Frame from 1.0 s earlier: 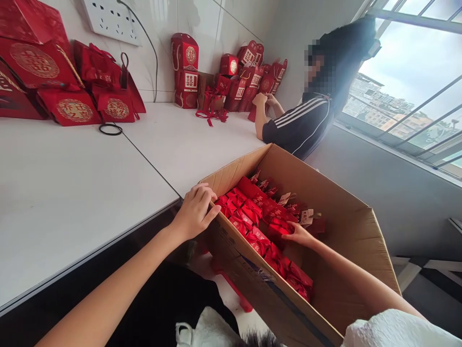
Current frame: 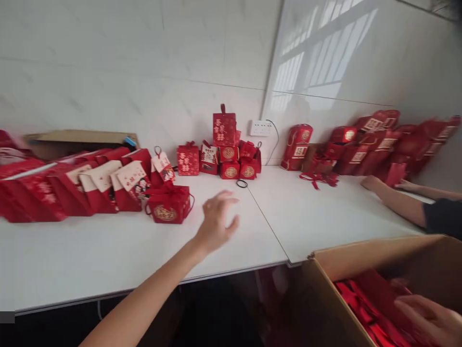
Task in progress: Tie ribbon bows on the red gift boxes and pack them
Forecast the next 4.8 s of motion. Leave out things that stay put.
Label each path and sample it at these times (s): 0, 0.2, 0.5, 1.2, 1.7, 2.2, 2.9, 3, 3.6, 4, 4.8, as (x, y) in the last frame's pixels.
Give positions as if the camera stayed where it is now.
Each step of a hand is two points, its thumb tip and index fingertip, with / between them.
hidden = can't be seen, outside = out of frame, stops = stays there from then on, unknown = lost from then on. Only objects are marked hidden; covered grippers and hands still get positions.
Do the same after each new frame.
red gift box with gold emblem and ribbon: (169, 204) (169, 204) (172, 207) (233, 239) (240, 235) (241, 236) (243, 237) (243, 237) (242, 239) stops
left hand: (236, 220)/(238, 206) (177, 193)/(170, 182) (156, 192)/(158, 196) (224, 227)/(222, 239) (237, 218)/(241, 218) (244, 223)/(240, 226) (246, 223)/(242, 228) (246, 223)/(242, 227) (239, 215)/(233, 218) (234, 216)/(228, 220) (227, 218)/(213, 231)

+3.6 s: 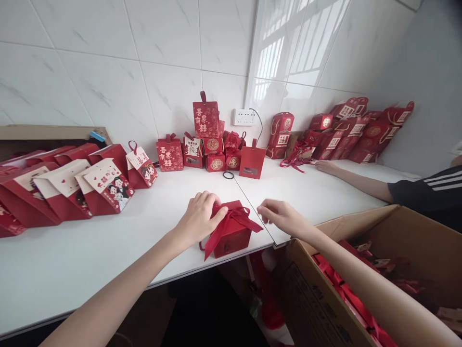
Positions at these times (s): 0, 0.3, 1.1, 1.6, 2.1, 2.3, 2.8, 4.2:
red gift box with gold emblem and ribbon: (230, 229) (227, 231) (227, 229) (228, 229) (228, 229) (228, 230) (230, 230) (255, 215)
left hand: (225, 207)/(220, 210) (221, 208)/(214, 213) (213, 210)/(200, 225) (212, 209)/(201, 225) (209, 204)/(210, 209) (227, 210)/(230, 213) (230, 216)/(230, 218) (261, 253)/(259, 265)
right hand: (256, 209)/(258, 218) (245, 215)/(242, 211) (242, 210)/(250, 218) (246, 206)/(249, 218) (253, 208)/(257, 227) (246, 220)/(258, 236) (253, 230)/(259, 244) (260, 235)/(281, 201)

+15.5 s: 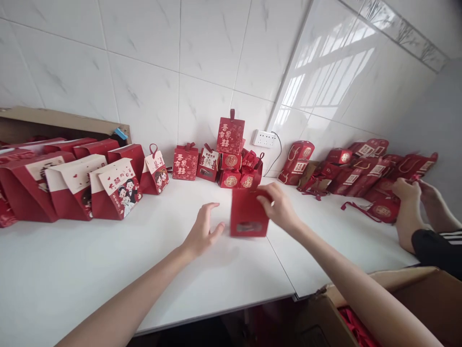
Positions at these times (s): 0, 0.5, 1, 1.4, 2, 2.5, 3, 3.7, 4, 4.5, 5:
red gift box with clear window and loop handle: (249, 213) (244, 225) (247, 225) (247, 231) (249, 231) (250, 232) (253, 232) (251, 233) (250, 233) (250, 216) (242, 203)
left hand: (220, 223)/(219, 207) (242, 202)/(242, 200) (235, 205)/(235, 196) (238, 206)/(236, 207) (238, 208)/(247, 206) (240, 208)/(247, 205) (240, 211)/(249, 205) (239, 210)/(246, 205) (240, 209)/(246, 204) (238, 219)/(227, 182) (224, 197)/(223, 193)
right hand: (261, 196)/(256, 190) (249, 202)/(245, 209) (247, 211)/(243, 208) (247, 208)/(246, 212) (246, 209)/(246, 214) (247, 208)/(248, 215) (249, 209)/(250, 215) (248, 211)/(247, 214) (248, 209)/(249, 214) (273, 196)/(268, 201) (262, 195)/(259, 192)

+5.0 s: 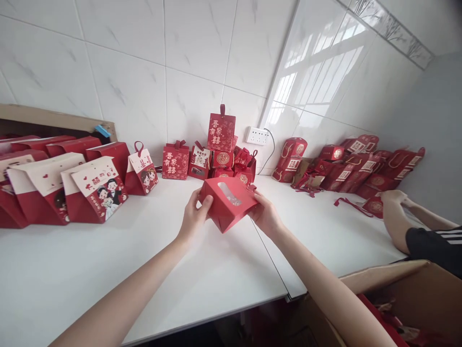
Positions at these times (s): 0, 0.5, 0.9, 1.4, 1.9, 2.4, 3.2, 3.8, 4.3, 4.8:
red gift box with clear window and loop handle: (229, 201) (241, 212) (241, 221) (241, 224) (241, 223) (241, 223) (241, 223) (288, 227) (341, 271) hidden
left hand: (212, 195)/(212, 191) (224, 221)/(223, 199) (233, 234)/(220, 200) (234, 235)/(222, 203) (234, 234)/(222, 203) (234, 234)/(223, 203) (234, 235)/(223, 203) (231, 218)/(233, 228) (233, 222)/(232, 230) (234, 222)/(232, 228)
right hand: (254, 193)/(251, 190) (260, 192)/(258, 191) (255, 194)/(256, 207) (254, 195)/(260, 209) (260, 198)/(250, 199) (261, 199)/(251, 201) (260, 199)/(251, 202) (313, 223)/(307, 224) (392, 289)/(387, 287) unknown

